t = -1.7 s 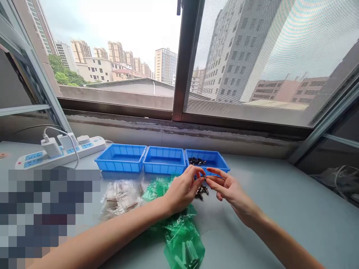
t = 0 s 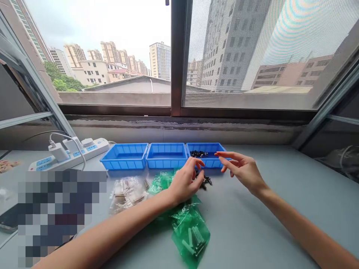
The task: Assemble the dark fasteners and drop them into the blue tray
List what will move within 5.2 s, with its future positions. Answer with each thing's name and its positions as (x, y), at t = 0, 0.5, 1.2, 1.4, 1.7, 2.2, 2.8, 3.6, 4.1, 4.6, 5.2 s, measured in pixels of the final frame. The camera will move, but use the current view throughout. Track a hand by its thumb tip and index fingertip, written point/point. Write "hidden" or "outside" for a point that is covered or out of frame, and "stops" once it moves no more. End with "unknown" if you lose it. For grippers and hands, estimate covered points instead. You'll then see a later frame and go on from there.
small dark fastener: hidden (208, 180) (208, 174) (209, 171) (208, 171) (207, 169) (206, 169) (215, 160) hidden hidden hidden
left hand: (203, 172)/(204, 168) (202, 172)/(205, 169) (204, 176)/(205, 172) (206, 178)/(205, 174) (207, 177)/(204, 175) (204, 170)/(205, 171) (204, 170)/(204, 172) (209, 178)/(210, 182) (201, 163)/(203, 182) (208, 174)/(207, 174) (213, 180)/(205, 183)
right hand: (217, 157)/(213, 156) (210, 184)/(207, 179) (210, 173)/(205, 171) (208, 170)/(205, 167) (206, 169)/(204, 167) (206, 171)/(204, 168) (205, 171)/(204, 167) (215, 157)/(212, 160) (209, 169)/(207, 168) (204, 182)/(203, 180) (205, 181)/(203, 180)

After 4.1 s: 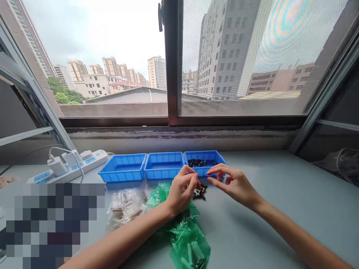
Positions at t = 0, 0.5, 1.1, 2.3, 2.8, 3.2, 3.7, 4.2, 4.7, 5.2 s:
small dark fastener: hidden hidden (208, 188) (204, 180) (206, 179) (205, 182) (205, 181) (212, 174) (211, 161) hidden
left hand: (198, 173)/(202, 192) (206, 184)/(206, 184) (211, 190)/(204, 193) (206, 183)/(204, 182) (204, 182)/(204, 180) (203, 180)/(204, 182) (206, 182)/(203, 184) (207, 184)/(208, 188) (206, 180)/(200, 193) (202, 178)/(202, 193)
right hand: (207, 178)/(206, 177) (204, 192)/(203, 190) (204, 191)/(203, 190) (203, 179)/(200, 177) (206, 177)/(202, 175) (203, 182)/(198, 180) (204, 181)/(199, 179) (210, 170)/(209, 176) (215, 166)/(211, 163) (206, 195)/(201, 192)

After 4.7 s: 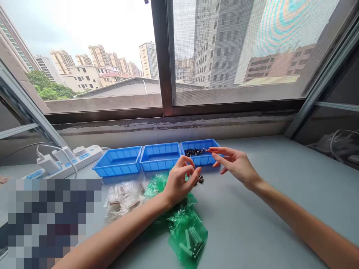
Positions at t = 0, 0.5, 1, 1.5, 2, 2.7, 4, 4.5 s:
small dark fastener: hidden hidden (201, 179) (201, 170) (201, 170) (199, 170) (205, 161) (201, 148)
left hand: (201, 169)/(196, 182) (198, 167)/(198, 182) (199, 169)/(200, 182) (200, 174)/(201, 171) (201, 174)/(202, 172) (201, 176)/(198, 174) (194, 167)/(195, 168) (194, 167)/(197, 166)
right hand: (210, 154)/(207, 152) (202, 183)/(198, 180) (202, 179)/(199, 178) (199, 174)/(196, 170) (197, 170)/(193, 168) (198, 172)/(199, 169) (204, 160)/(202, 162) (206, 162)/(202, 158)

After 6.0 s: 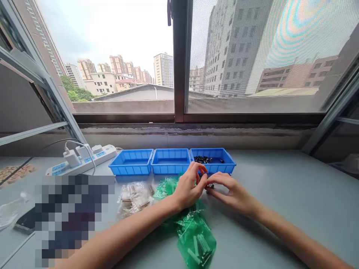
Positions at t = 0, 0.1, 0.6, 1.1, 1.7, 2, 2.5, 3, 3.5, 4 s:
small dark fastener: (206, 185) (208, 180) (208, 178) (211, 176) (210, 174) (212, 173) (212, 177) (212, 178) (212, 180) (213, 181)
left hand: (206, 175)/(207, 175) (206, 175)/(207, 175) (206, 176)/(206, 178) (207, 181)/(207, 182) (208, 180)/(209, 182) (208, 176)/(210, 180) (208, 177)/(212, 180) (211, 179)/(211, 179) stops
right hand: (206, 189)/(203, 190) (207, 182)/(203, 180) (205, 180)/(202, 186) (211, 172)/(207, 175) (211, 172)/(208, 173) (212, 173)/(210, 170) (214, 179)/(209, 179) (214, 180)/(213, 182) (210, 182)/(213, 186) (210, 183)/(214, 183)

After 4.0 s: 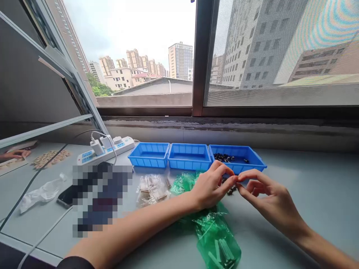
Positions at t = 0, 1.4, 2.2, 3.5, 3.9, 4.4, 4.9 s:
small dark fastener: (237, 180) (246, 162) hidden hidden hidden hidden hidden
left hand: (235, 178)/(234, 180) (231, 174)/(230, 167) (231, 172)/(230, 167) (233, 177)/(231, 179) (233, 174)/(233, 177) (231, 176)/(232, 176) (231, 182)/(232, 179)
right hand: (234, 183)/(238, 183) (246, 163)/(240, 164) (232, 183)/(233, 175) (233, 182)/(230, 178) (234, 174)/(229, 173) (236, 172)/(233, 170) (232, 176)/(233, 175)

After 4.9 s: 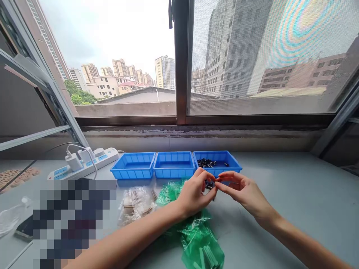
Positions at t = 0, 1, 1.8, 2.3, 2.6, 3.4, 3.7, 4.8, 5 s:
small dark fastener: (216, 182) (215, 179) (217, 178) (222, 172) (220, 175) (217, 158) hidden hidden hidden
left hand: (215, 188)/(215, 185) (214, 181)/(214, 181) (221, 196)/(217, 195) (214, 181)/(217, 199) stops
right hand: (213, 182)/(216, 180) (215, 178)/(213, 177) (216, 176)/(215, 174) (222, 170)/(219, 172) (220, 171)/(218, 175) (223, 168)/(217, 156) (218, 183)/(214, 182) (215, 196)/(213, 201) (214, 195)/(214, 200)

